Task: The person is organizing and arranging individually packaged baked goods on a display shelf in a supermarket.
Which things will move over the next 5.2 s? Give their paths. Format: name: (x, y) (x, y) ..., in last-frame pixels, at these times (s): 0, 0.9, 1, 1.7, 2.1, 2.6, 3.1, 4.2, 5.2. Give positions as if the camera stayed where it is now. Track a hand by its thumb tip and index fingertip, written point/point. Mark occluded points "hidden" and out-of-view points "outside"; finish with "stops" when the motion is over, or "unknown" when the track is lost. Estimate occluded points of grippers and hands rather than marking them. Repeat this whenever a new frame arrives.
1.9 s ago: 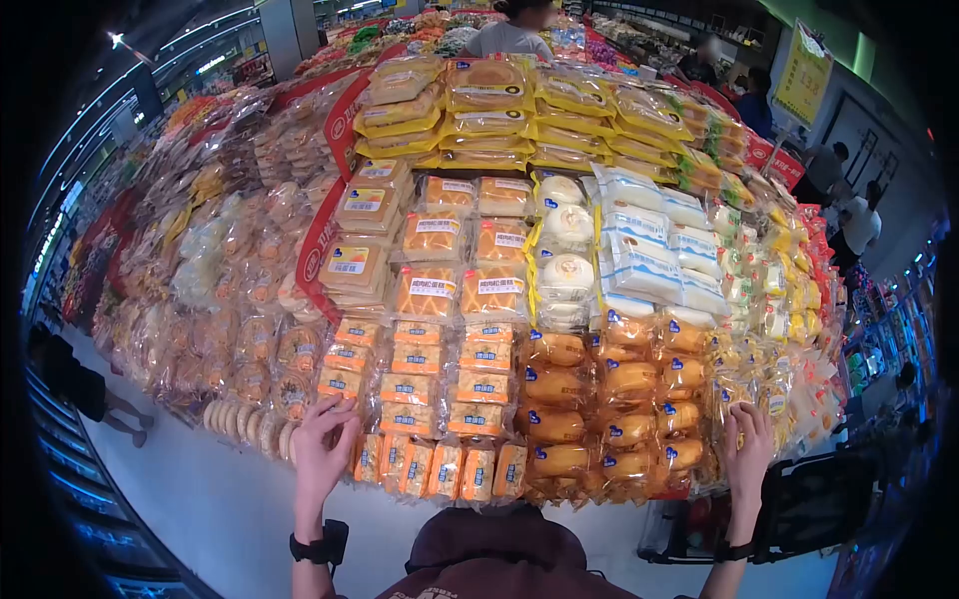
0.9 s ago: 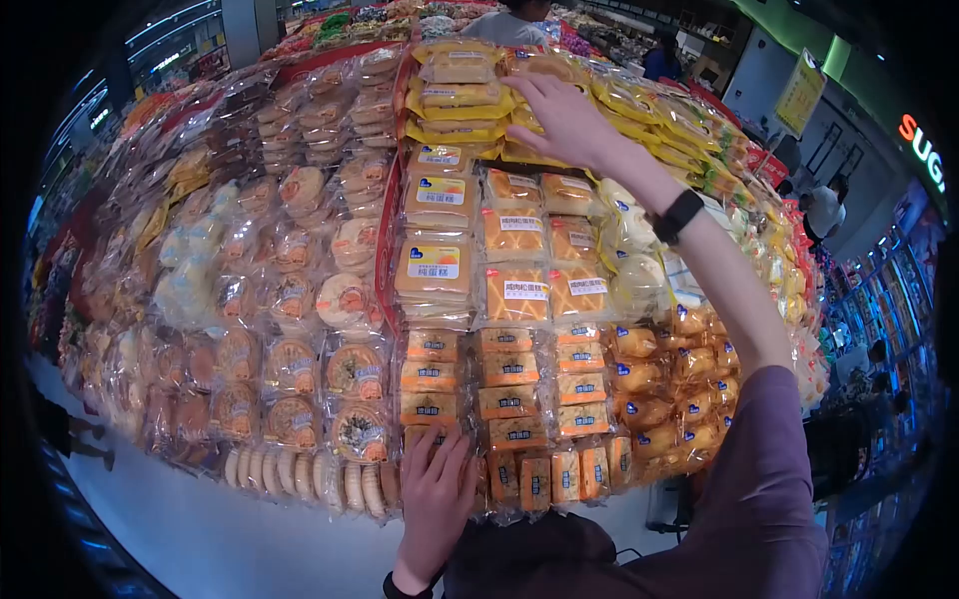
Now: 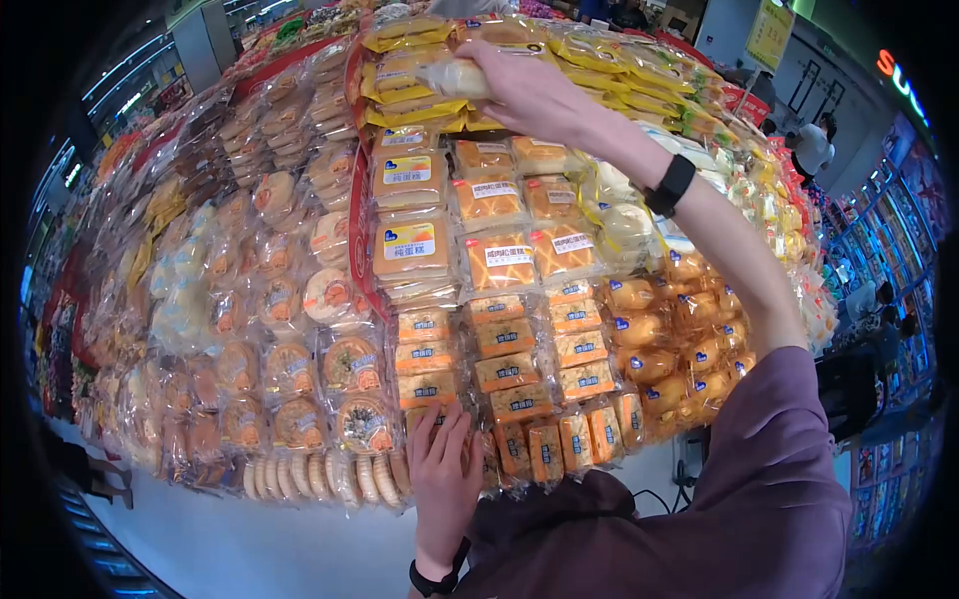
clear-wrapped square pork floss cake: (454, 78) (613, 421) (610, 439) (596, 442) (616, 434) (670, 400) (668, 389) (665, 382) (656, 420)
left hand: (473, 439)/(466, 419) (601, 451)/(590, 403) (601, 463)/(600, 420) (594, 467)/(576, 419) (616, 445)/(594, 398) (661, 445)/(645, 385) (684, 408)/(664, 372) (669, 390)/(643, 360) (636, 431)/(658, 417)
right hand: (478, 104)/(462, 56) (617, 456)/(635, 377) (605, 461)/(618, 407) (604, 463)/(620, 390) (645, 437)/(637, 432) (670, 426)/(682, 373) (681, 403)/(674, 354) (686, 387)/(684, 334) (669, 442)/(659, 391)

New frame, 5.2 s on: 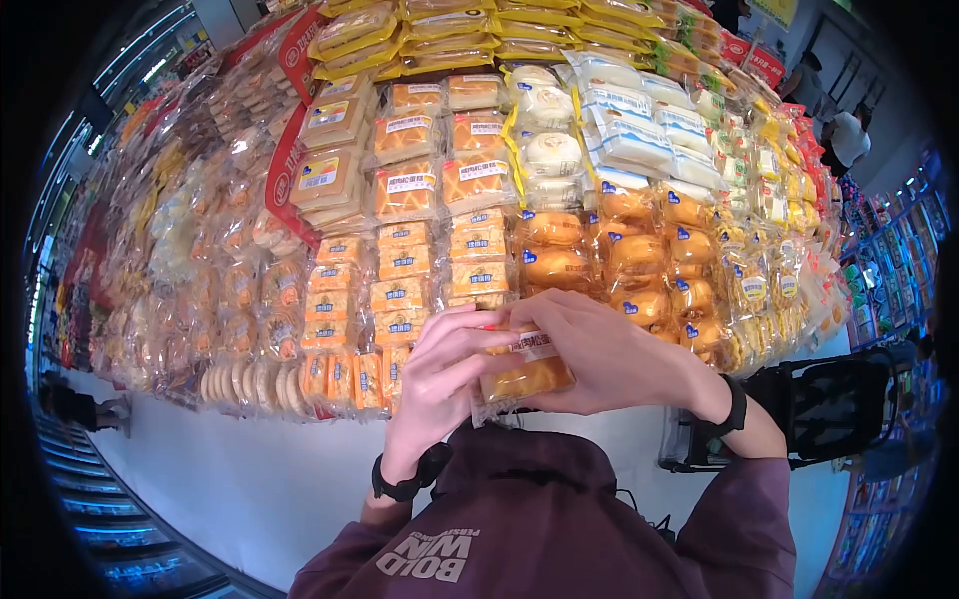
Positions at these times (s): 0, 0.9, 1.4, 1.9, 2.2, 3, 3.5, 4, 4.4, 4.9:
clear-wrapped square pork floss cake: (521, 364) (468, 115) stops
left hand: (490, 370)/(514, 358) (418, 387)/(386, 335) (450, 375)/(437, 327) (410, 371)/(395, 340) (333, 345)/(325, 324) (324, 354)/(323, 332) (329, 354)/(327, 332) (330, 348)/(330, 333) (328, 351)/(329, 332) (330, 356)/(329, 332)
right hand: (531, 395)/(513, 324) (471, 143)/(450, 98) (434, 109)/(450, 84) (394, 129)/(399, 95) (390, 142)/(388, 117) (304, 125)/(318, 101) (334, 44)/(349, 32) (353, 59)/(351, 32) (346, 57)/(349, 29) (347, 13)/outside

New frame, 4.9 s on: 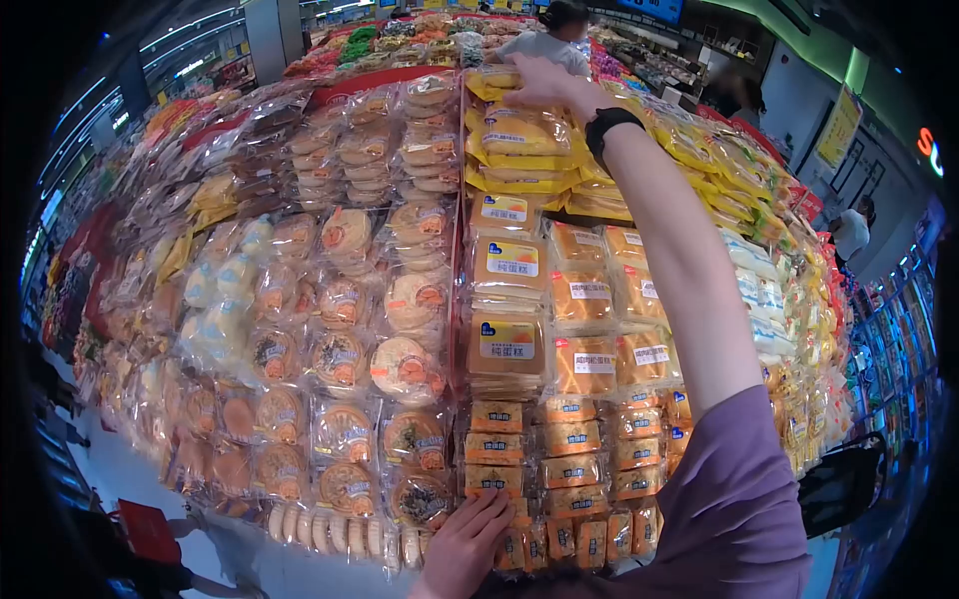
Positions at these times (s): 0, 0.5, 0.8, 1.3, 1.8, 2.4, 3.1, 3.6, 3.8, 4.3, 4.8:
yellow-edged oblong cake packet: (502, 84) (515, 44) (511, 75) (514, 92) stops
left hand: (510, 534)/(511, 512) (503, 537)/(508, 511) (500, 536)/(507, 510) (506, 538)/(508, 512) (508, 534)/(510, 513) (525, 532)/(510, 515) (525, 533)/(508, 513) (523, 532)/(506, 514) (523, 530)/(506, 514) (502, 513)/(491, 509) (502, 514)/(493, 507)
right hand: (504, 103)/(510, 64) (505, 59)/(523, 23) (509, 85)/(507, 51) (502, 110)/(496, 72) (568, 225)/(562, 189) (614, 151)/(625, 126) (617, 131)/(613, 107) (604, 190)/(609, 149) (645, 272)/(640, 228) (747, 377)/(750, 340) (811, 471)/(817, 456)

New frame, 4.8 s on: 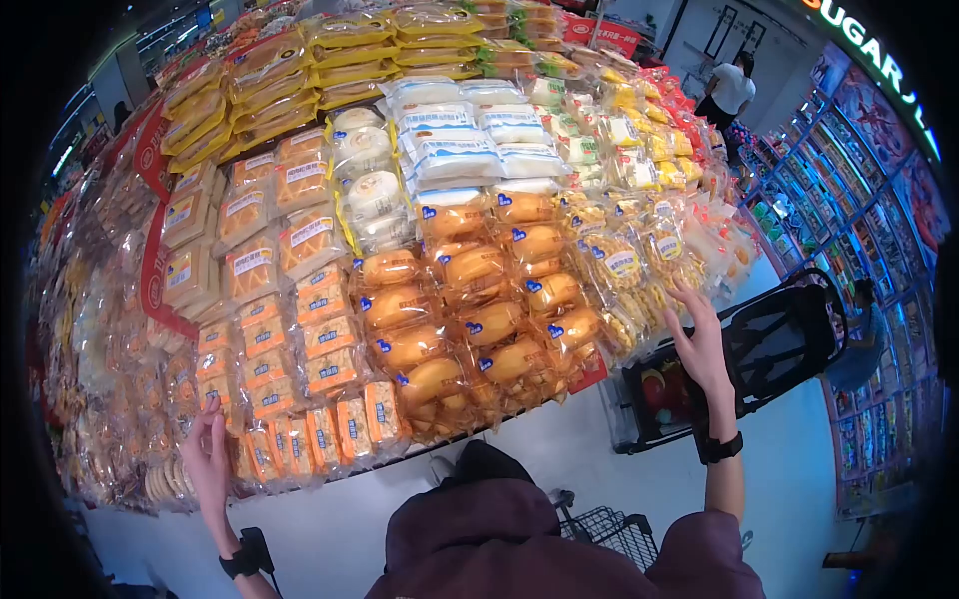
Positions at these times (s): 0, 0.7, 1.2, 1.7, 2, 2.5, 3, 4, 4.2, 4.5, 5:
clear waffle packet with blue logo: (667, 247) (667, 247) (665, 245) (667, 226) (670, 253) stops
yellow triangular cake packet: hidden hidden hidden hidden (636, 84) (636, 84) (636, 84) (636, 84) (624, 75) (618, 74) (605, 74)
left hand: (215, 420)/(221, 418) (448, 357)/(445, 336) (631, 299)/(633, 253) (630, 280)/(625, 223) (647, 292)/(640, 236) (646, 288)/(634, 240) (641, 293)/(631, 243) (648, 288)/(634, 242) stops
right hand: (667, 316)/(672, 293) (700, 277)/(701, 258) (681, 271)/(676, 251) (679, 246)/(676, 206) (676, 272)/(673, 236) (699, 267)/(689, 241) (712, 267)/(709, 246) (622, 104)/(613, 81) (623, 98)/(615, 83) (616, 78)/(615, 60) (604, 78)/(591, 61)

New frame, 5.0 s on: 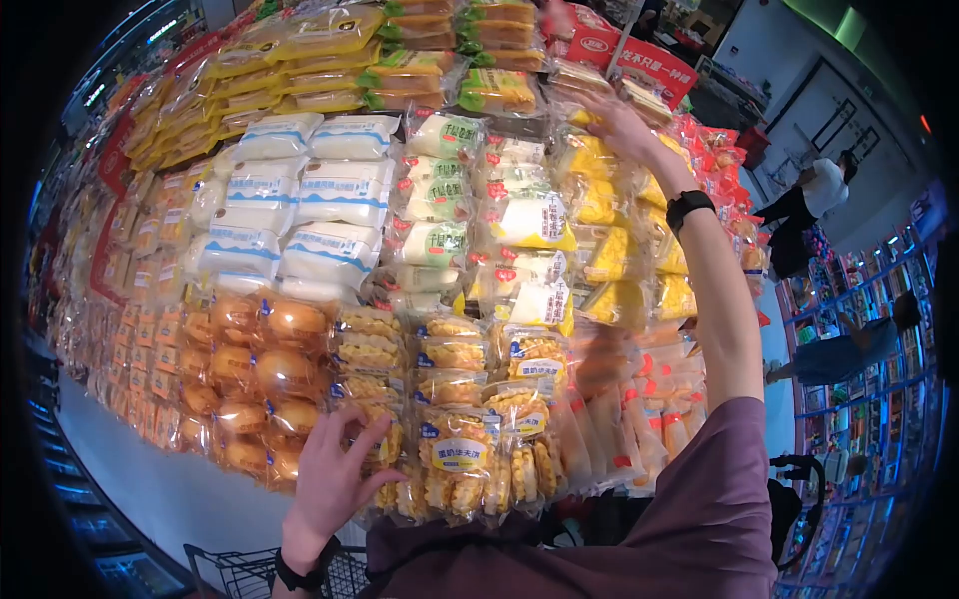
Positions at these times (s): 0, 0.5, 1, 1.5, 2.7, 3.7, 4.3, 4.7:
left hand: (399, 479)/(385, 420) (402, 478)/(385, 419) (395, 479)/(382, 418) (392, 480)/(384, 420) (394, 471)/(378, 420) (392, 470)/(380, 420) (384, 465)/(377, 416) (379, 462)/(376, 417)
right hand: (588, 124)/(574, 93) (572, 139)/(581, 106) (613, 235)/(619, 198) (584, 275)/(601, 230) (655, 197)/(660, 159) (679, 178)/(680, 149) (676, 265)/(679, 235) (739, 322)/(748, 306)

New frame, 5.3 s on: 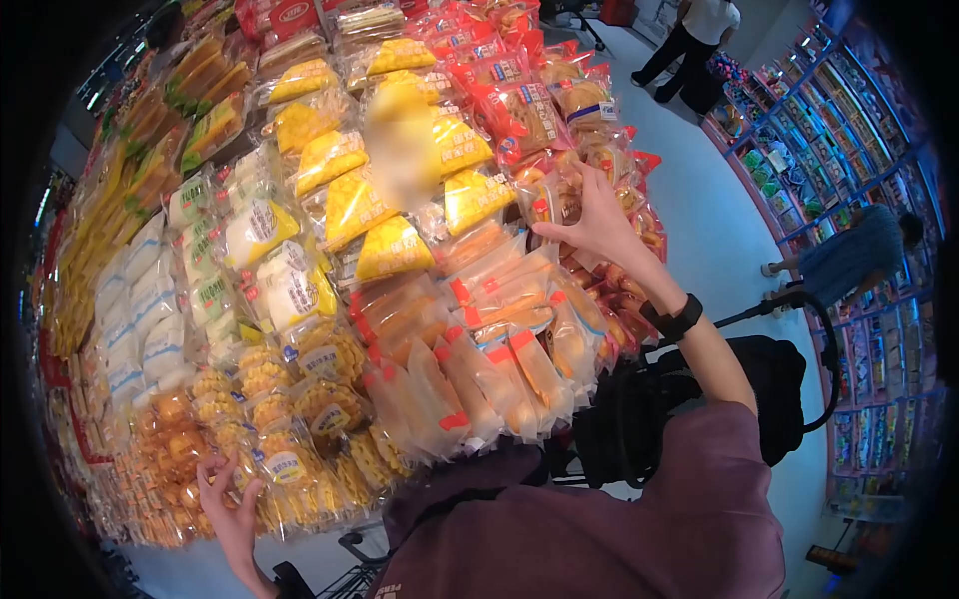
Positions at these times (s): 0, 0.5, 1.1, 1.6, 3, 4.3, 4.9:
clear-wrapped brown pastry: (554, 195) (557, 191) (557, 203) (557, 203) (560, 185) (615, 179) (626, 189)
small red-wrapped round cake: hidden hidden (633, 191) (675, 198) hidden hidden hidden
right hand: (537, 229)/(574, 161) (548, 212)/(581, 165) (617, 211)/(629, 186) (665, 202)/(675, 192) (552, 212)/(594, 150) (613, 193)/(638, 154) (650, 157)/(661, 154)

